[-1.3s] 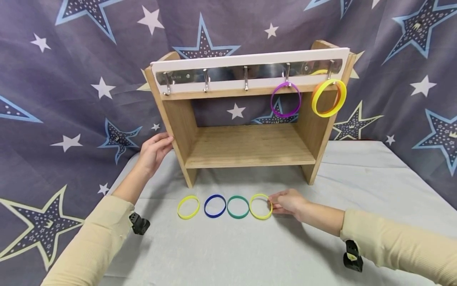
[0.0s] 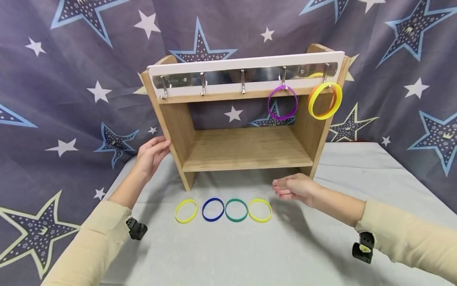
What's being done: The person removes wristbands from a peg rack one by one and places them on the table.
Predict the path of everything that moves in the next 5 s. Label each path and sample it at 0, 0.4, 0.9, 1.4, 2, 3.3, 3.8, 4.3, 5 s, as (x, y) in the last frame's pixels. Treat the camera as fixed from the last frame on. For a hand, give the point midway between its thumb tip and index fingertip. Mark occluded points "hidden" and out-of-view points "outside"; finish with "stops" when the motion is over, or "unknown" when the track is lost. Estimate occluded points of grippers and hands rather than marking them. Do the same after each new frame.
purple wristband: (283, 103) (283, 103) (283, 103) (283, 103) (283, 103) (282, 104) (284, 97) (282, 105) (285, 127)
right hand: (269, 184) (271, 169) (275, 147) (286, 114) (290, 105) (288, 101) (291, 93) (289, 100) (291, 121)

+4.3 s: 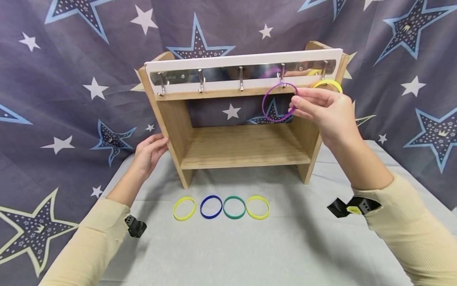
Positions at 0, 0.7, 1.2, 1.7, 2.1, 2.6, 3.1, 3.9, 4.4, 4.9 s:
purple wristband: (280, 102) (283, 124) (283, 143) (282, 158) (283, 174) (281, 191) (280, 204) (281, 208) stops
right hand: (287, 97) (290, 119) (289, 137) (288, 152) (286, 166) (280, 184) (280, 195) (286, 189) (296, 170) (312, 149)

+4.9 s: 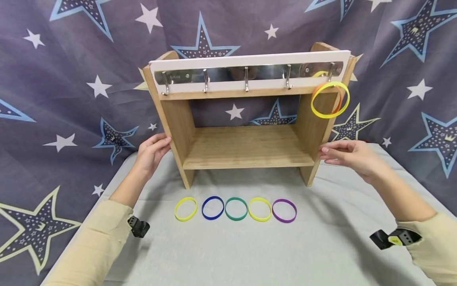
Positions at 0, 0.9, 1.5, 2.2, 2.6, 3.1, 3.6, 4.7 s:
yellow wristband: (330, 100) (330, 100) (334, 99) (327, 111) (316, 131) (312, 151) (312, 159) (311, 193)
right hand: (317, 151) (336, 113) (343, 99) (336, 108) (323, 127) (317, 146) (317, 154) (310, 184)

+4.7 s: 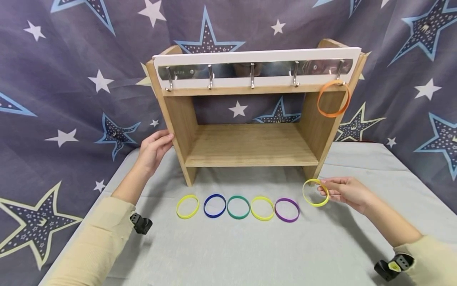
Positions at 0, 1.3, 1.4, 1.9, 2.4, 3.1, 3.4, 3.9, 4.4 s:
yellow wristband: (316, 193) (311, 209) stops
right hand: (314, 184) (312, 197) (315, 194) (328, 176) (337, 152) (342, 119) (343, 109) (341, 106) (340, 103)

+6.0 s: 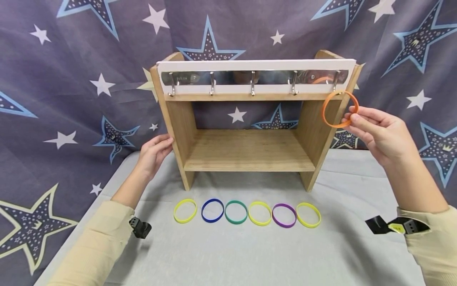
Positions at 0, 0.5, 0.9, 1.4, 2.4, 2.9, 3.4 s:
orange wristband: (340, 109) (347, 113) (348, 119) (343, 138) (333, 178) (336, 201) hidden
right hand: (346, 116) (353, 115) (354, 122) (351, 138) (338, 171) (340, 193) unknown

